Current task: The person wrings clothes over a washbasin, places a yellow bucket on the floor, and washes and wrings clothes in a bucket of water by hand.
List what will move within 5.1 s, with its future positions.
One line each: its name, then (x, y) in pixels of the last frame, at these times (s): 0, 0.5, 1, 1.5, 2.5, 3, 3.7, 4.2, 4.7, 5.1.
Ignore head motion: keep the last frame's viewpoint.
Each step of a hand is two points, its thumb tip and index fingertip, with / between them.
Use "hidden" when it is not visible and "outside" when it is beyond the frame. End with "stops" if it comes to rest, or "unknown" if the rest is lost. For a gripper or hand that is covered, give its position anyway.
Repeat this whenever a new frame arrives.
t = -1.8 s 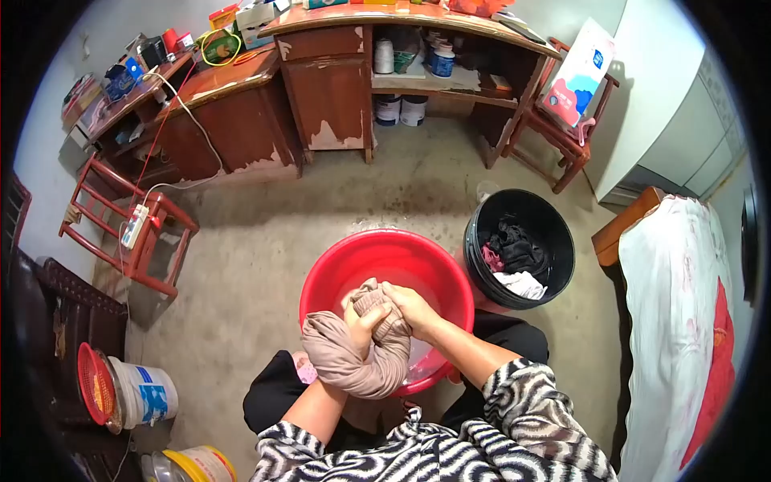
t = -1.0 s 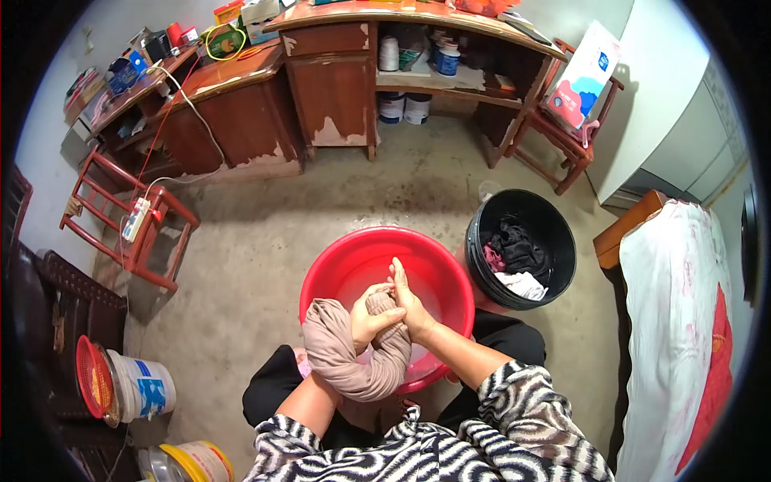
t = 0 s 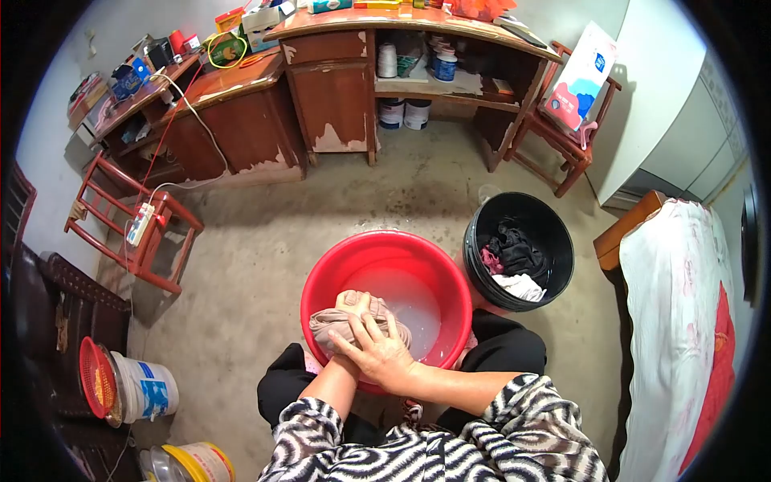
beige garment: (343, 328) (381, 354) (419, 267) (412, 263) (393, 297) (434, 267) (517, 268) stops
left hand: (366, 306)/(373, 305) (351, 283)/(367, 282) (355, 282)/(367, 272) (406, 308)/(411, 296) (368, 296)/(379, 293) (345, 263)/(354, 256) (337, 264)/(345, 263) (330, 269)/(339, 268) (345, 299)/(360, 310) (343, 284)/(360, 295)
right hand: (358, 354)/(336, 333) (392, 330)/(379, 315) (435, 233)/(449, 212) (405, 250)/(402, 257) (400, 301)/(381, 288) (439, 289)/(441, 249) (433, 251)/(436, 232) (380, 335)/(385, 315) (385, 301)/(376, 292) (351, 332)/(363, 324)

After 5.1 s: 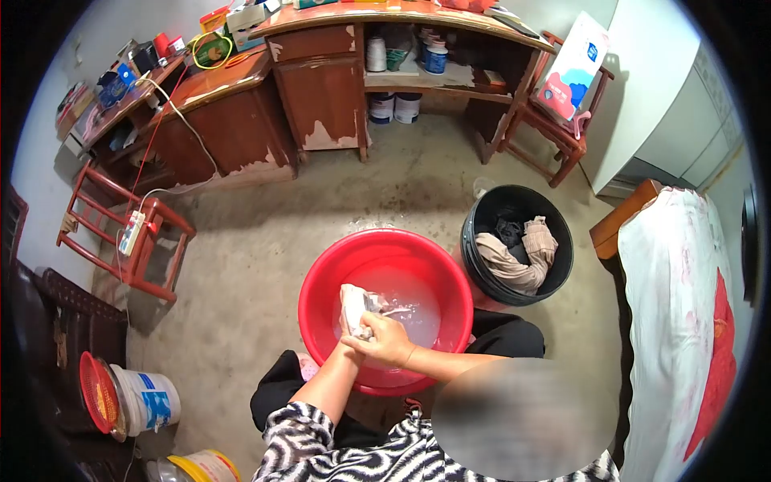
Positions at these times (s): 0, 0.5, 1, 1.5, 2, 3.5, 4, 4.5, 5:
small white garment: (358, 310) (384, 319) (369, 310) (391, 308) (386, 314) (358, 317) (378, 311) (378, 310) (349, 312)
left hand: (340, 286)/(359, 297) (352, 285)/(378, 287) (338, 285)/(367, 285) (354, 289)/(363, 302) (351, 309)/(351, 307) (356, 295)/(372, 292) (346, 306)/(340, 308) (350, 307)/(345, 316) (339, 301)/(363, 294)
right hand: (351, 336)/(363, 326) (399, 283)/(401, 267) (358, 346)/(347, 325) (354, 317)/(365, 314) (402, 284)/(408, 291) (360, 299)/(365, 293) (394, 308)/(395, 306) (378, 313)/(374, 302) (340, 344)/(341, 327)

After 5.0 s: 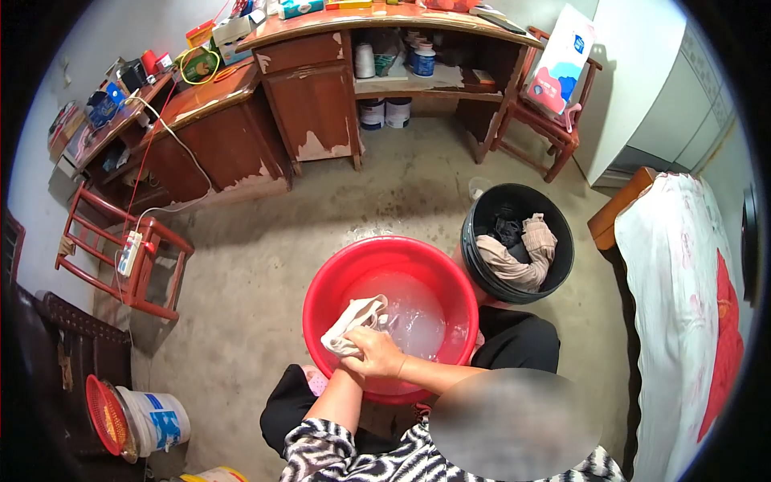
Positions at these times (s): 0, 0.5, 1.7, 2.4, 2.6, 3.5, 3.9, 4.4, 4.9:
small white garment: (353, 323) (388, 314) (353, 330) (387, 325) (392, 328) (378, 336) (379, 345) (371, 327) (374, 310)
left hand: (343, 312)/(366, 304) (376, 309)/(387, 305) (335, 306)/(356, 308) (369, 304)/(387, 299) (371, 305)/(387, 299) (348, 315)/(351, 316) (348, 316)/(351, 320) (340, 313)/(365, 318) (351, 307)/(368, 305)
right hand: (347, 356)/(346, 339) (381, 291)/(394, 295) (350, 332)/(345, 319) (382, 297)/(393, 298) (381, 296)/(367, 306) (378, 307)/(390, 301) (377, 338)/(382, 332) (366, 308)/(360, 309) (354, 336)/(363, 329)

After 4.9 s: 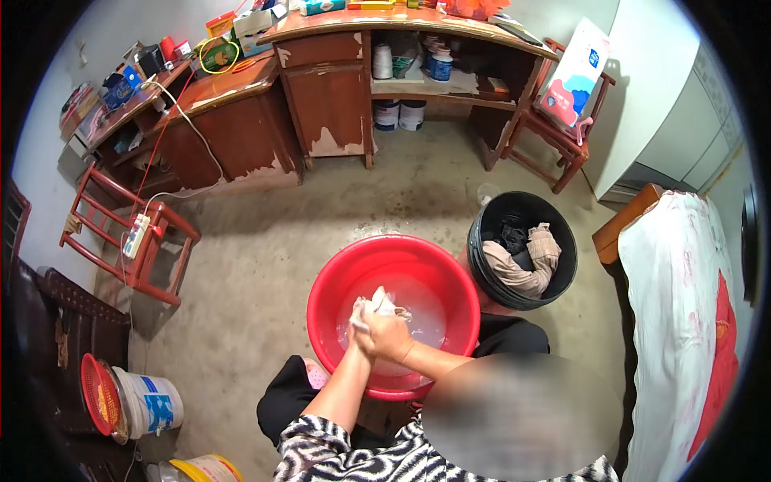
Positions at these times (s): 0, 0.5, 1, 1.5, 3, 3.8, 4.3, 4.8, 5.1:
small white garment: (378, 306) (388, 319) (372, 330) (390, 322) (400, 321) (390, 307) (400, 298) (397, 307) (400, 318)
left hand: (355, 302)/(373, 301) (364, 311)/(357, 306) (350, 318)/(346, 318) (349, 294)/(376, 294) (403, 328)/(414, 316) (372, 295)/(400, 290) (396, 305)/(392, 287) (420, 329)/(420, 326) (417, 336)/(416, 333)
right hand: (358, 329)/(367, 324) (410, 284)/(416, 290) (385, 329)/(384, 318) (385, 322)/(372, 311) (386, 303)/(373, 287) (395, 270)/(400, 278) (430, 251)/(415, 275) (392, 288)/(395, 300) (394, 299)/(398, 309)

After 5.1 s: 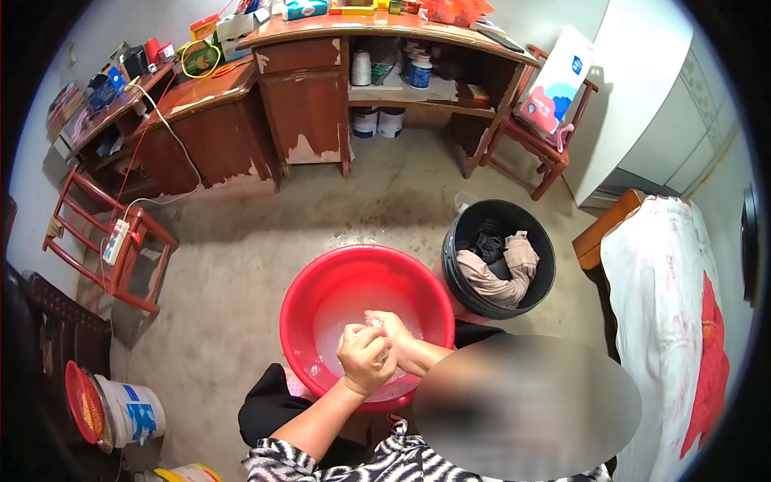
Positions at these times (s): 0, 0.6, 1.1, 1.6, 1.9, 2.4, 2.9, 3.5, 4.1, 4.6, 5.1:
small white garment: (375, 328) (379, 304) (492, 240) (485, 246) stops
red plastic wash bucket: (367, 328) (367, 328) (367, 328) (365, 328) (368, 327) (358, 327) (287, 332) (194, 357) (164, 388) stops
left hand: (389, 348)/(388, 346) (337, 308)/(343, 308) (342, 320)/(332, 311) (307, 339)/(293, 335) (302, 346)/(293, 347) (291, 345)/(289, 341) (229, 349)/(224, 347) (166, 398)/(166, 396) (146, 437)/(157, 436) outside outside
right hand: (367, 310)/(371, 320) (409, 259)/(404, 271) (477, 234)/(473, 234) (428, 309)/(450, 291) (434, 314)/(436, 306) (424, 331)/(426, 323) (362, 324)/(364, 320) (355, 353)/(357, 355) (330, 365)/(332, 367) (348, 362)/(351, 363) (339, 370)/(344, 370)

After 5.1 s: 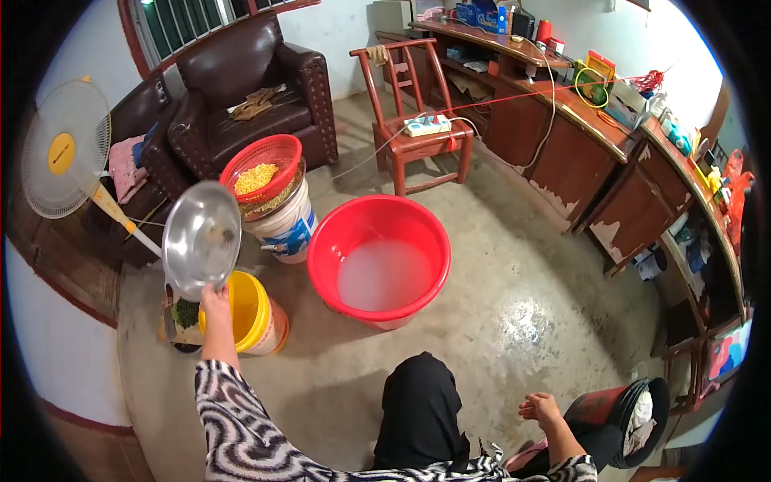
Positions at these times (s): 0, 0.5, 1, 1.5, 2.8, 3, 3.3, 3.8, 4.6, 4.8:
stainless steel bowl: (201, 240) (250, 158) (250, 167) (260, 168) stops
yellow plastic bucket: (247, 313) (247, 313) (247, 313) (247, 313) (395, 376) (445, 365) (490, 350) (523, 324) (583, 322) (617, 331)
left hand: (208, 282)/(209, 279) (233, 181)/(233, 182) (240, 184)/(231, 185) (210, 308)/(207, 316) (354, 397)/(350, 384) (407, 379)/(402, 366) (458, 356)/(453, 344) (502, 333)/(494, 323) (598, 299)/(589, 289) (639, 308)/(631, 295)
right hand: (529, 396)/(526, 399) (529, 403)/(526, 407) (513, 407)/(510, 410) (516, 407)/(512, 409) (560, 422)/(556, 424) (569, 418)/(565, 419) (602, 410)/(599, 410) (640, 416)/(641, 413) (622, 411)/(627, 409) (637, 416)/(639, 417)

